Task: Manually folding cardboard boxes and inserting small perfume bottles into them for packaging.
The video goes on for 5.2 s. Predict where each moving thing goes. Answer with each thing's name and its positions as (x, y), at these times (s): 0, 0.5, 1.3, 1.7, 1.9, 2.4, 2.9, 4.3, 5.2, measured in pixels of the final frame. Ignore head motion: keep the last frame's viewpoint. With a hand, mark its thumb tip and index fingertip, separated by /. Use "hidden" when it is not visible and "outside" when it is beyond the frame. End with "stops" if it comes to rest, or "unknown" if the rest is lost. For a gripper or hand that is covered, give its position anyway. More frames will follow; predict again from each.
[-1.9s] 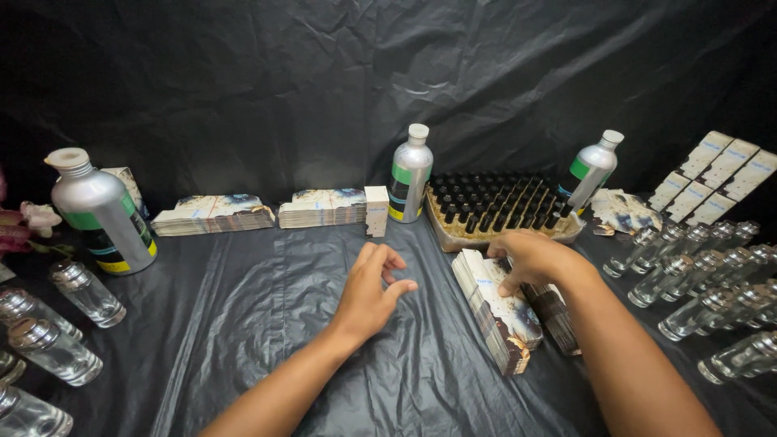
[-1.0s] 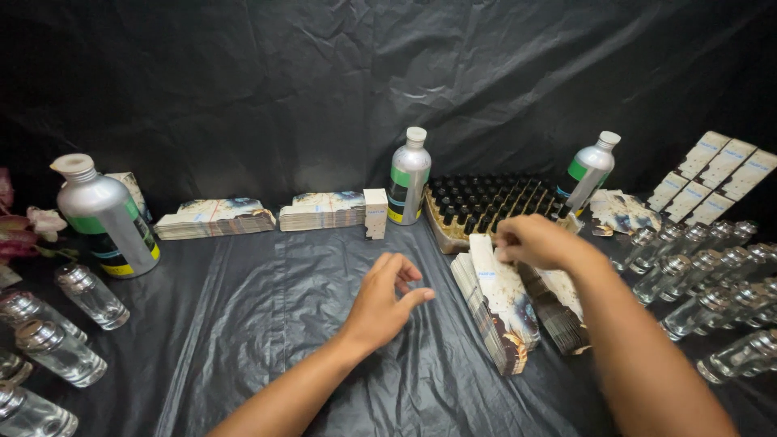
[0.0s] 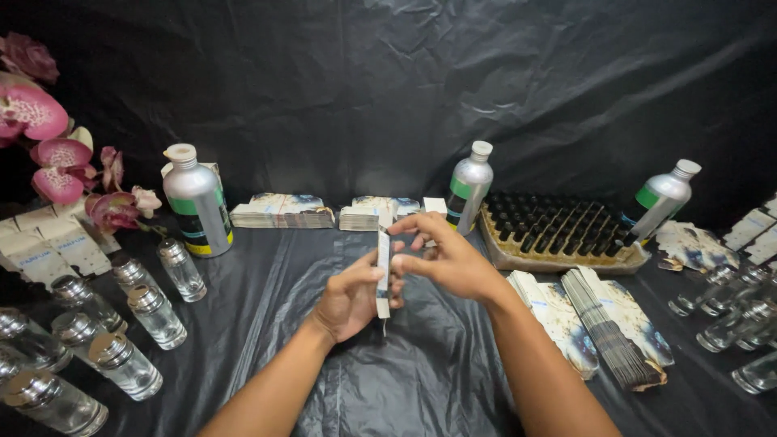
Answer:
printed cardboard perfume box: (384, 279) (387, 280) (386, 280) (381, 282) (380, 282) (380, 290) (381, 293) (391, 293) (382, 297)
left hand: (381, 274)/(403, 245) (384, 284)/(405, 262) (403, 268)/(395, 264) (396, 268)/(387, 270) (394, 267)/(386, 268) (395, 273)/(386, 275) (398, 278)/(391, 279) (292, 228)/(350, 236) (393, 277)/(386, 284)
right hand: (394, 262)/(391, 229) (390, 268)/(398, 237) (405, 249)/(408, 250) (400, 287)/(407, 287) (403, 297)/(405, 298) (404, 291)/(408, 293) (407, 276)/(409, 276) (414, 272)/(411, 264) (396, 270)/(401, 275)

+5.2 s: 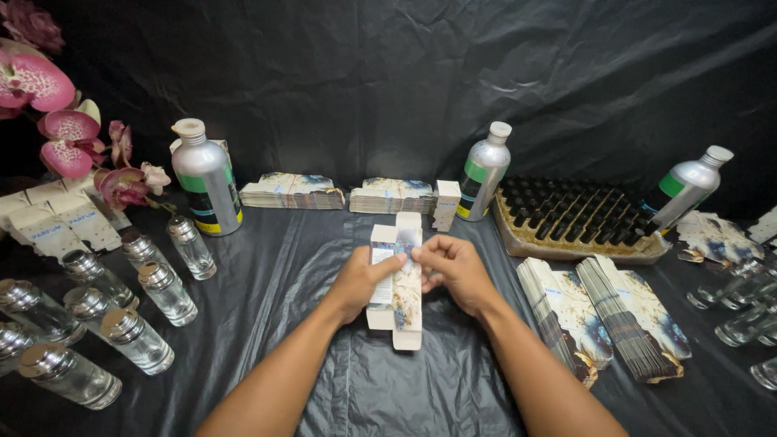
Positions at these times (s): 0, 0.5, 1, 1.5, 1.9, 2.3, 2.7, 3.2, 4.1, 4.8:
printed cardboard perfume box: (397, 279) (395, 282) (389, 274) (389, 274) (397, 282) (389, 269) (392, 267) (417, 271) (437, 290) (436, 296)
left hand: (409, 259)/(401, 266) (408, 261)/(402, 266) (399, 249)/(397, 256) (397, 249)/(395, 255) (409, 262)/(404, 265) (397, 244)/(395, 250) (404, 247)/(408, 239) (425, 268)/(418, 249) (444, 296)/(433, 262) (444, 299)/(433, 263)
right hand: (411, 253)/(416, 257) (413, 257)/(415, 265) (411, 279)/(411, 281) (410, 292)/(413, 293) (415, 257)/(417, 263) (409, 283)/(410, 280) (406, 280)/(407, 276) (438, 250)/(433, 242) (443, 208)/(443, 232) (430, 227)/(430, 236)

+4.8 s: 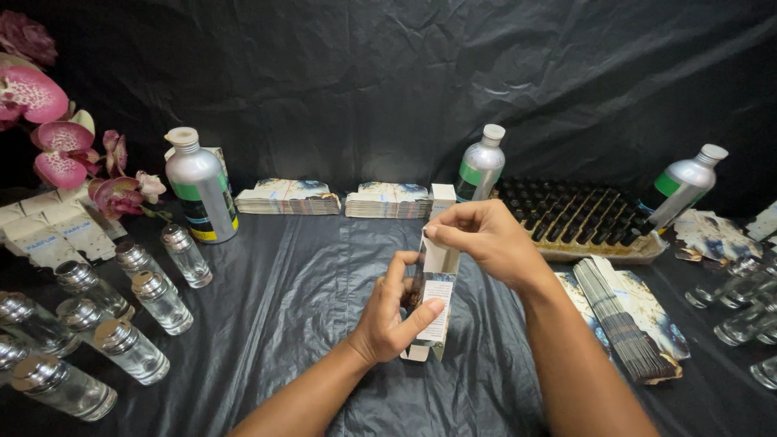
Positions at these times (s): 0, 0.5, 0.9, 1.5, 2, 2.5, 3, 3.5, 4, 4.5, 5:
printed cardboard perfume box: (433, 300) (434, 301) (433, 300) (433, 298) (431, 297) (433, 298) (433, 296) (433, 293) (434, 287) (429, 281) (433, 292)
left hand: (441, 303)/(429, 267) (440, 305)/(430, 271) (440, 305)/(428, 270) (438, 301)/(425, 267) (437, 299)/(426, 268) (439, 301)/(427, 267) (439, 300)/(432, 270) (440, 294)/(433, 261) (439, 289)/(414, 233) (433, 282)/(407, 224) (439, 288)/(437, 251)
right hand: (426, 231)/(426, 240) (424, 235)/(427, 242) (427, 237)/(425, 237) (423, 232)/(424, 236) (423, 233)/(422, 235) (430, 235)/(424, 233) (449, 238)/(424, 230) (454, 236)/(426, 224) (450, 203)/(455, 196) (436, 236)/(430, 225) (444, 249)/(436, 199)

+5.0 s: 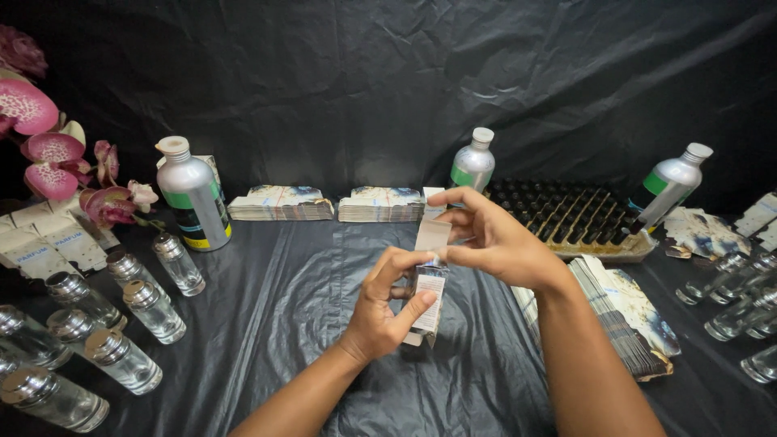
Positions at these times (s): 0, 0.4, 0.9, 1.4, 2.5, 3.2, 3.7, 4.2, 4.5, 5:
printed cardboard perfume box: (427, 297) (423, 297) (420, 300) (419, 301) (429, 275) (433, 281) (442, 277) (419, 280) (408, 279) (407, 285)
small amber perfume bottle with black cap: hidden hidden hidden hidden hidden hidden hidden (449, 221) (418, 255) (410, 268)
left hand: (434, 293)/(431, 256) (431, 289)/(421, 260) (428, 288)/(405, 254) (428, 287)/(413, 245) (428, 306)/(426, 260) (437, 310)/(429, 274) (448, 309)/(438, 273) (426, 307)/(414, 272) (414, 310)/(404, 274) (413, 306)/(406, 271)
right hand: (438, 255)/(429, 205) (423, 243)/(420, 240) (423, 259)/(424, 253) (423, 260)/(424, 254) (430, 280)/(427, 210) (536, 225)/(534, 218) (534, 227)/(530, 220) (468, 204)/(466, 189) (425, 244)/(423, 232) (404, 270)/(406, 265)

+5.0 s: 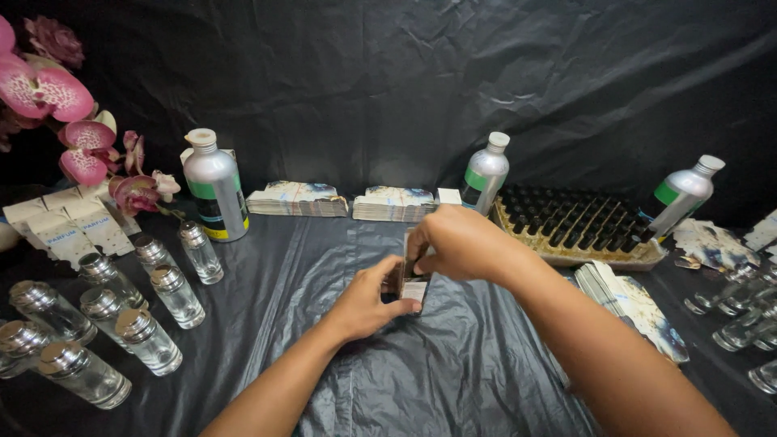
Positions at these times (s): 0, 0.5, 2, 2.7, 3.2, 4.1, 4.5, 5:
left hand: (419, 306)/(413, 271) (417, 306)/(403, 285) (417, 295)/(420, 266) (422, 296)/(434, 269) stops
right hand: (412, 269)/(414, 264) (418, 278)/(419, 270) (426, 262)/(432, 232) (410, 245)/(407, 242) (411, 246)/(408, 242) (422, 244)/(411, 241) (420, 245)/(413, 241) (412, 246)/(411, 244)

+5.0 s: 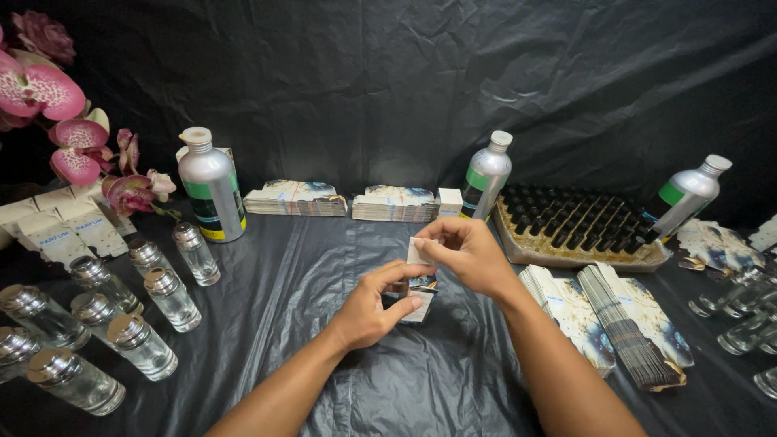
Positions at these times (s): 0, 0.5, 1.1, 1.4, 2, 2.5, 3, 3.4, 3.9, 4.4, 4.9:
printed cardboard perfume box: (416, 294) (417, 294) (416, 294) (415, 287) (407, 280) (405, 277) (405, 277) (411, 272) (405, 268) (416, 215) (421, 213)
left hand: (423, 298)/(436, 269) (423, 299)/(434, 270) (424, 299)/(435, 268) (418, 292)/(425, 267) (409, 284)/(394, 262) (409, 281)/(399, 255) (407, 281)/(403, 258) (388, 272)/(401, 256) (406, 276)/(394, 234) (415, 221)/(409, 189) (419, 218)/(416, 186)
right hand: (413, 245)/(412, 242) (416, 245)/(413, 240) (425, 246)/(418, 240) (424, 256)/(418, 238) (413, 267)/(415, 259) (410, 273)/(415, 268) (410, 265)/(414, 262) (420, 267)/(411, 256) (433, 235)/(433, 243) (461, 214)/(451, 189) (454, 213)/(446, 196)

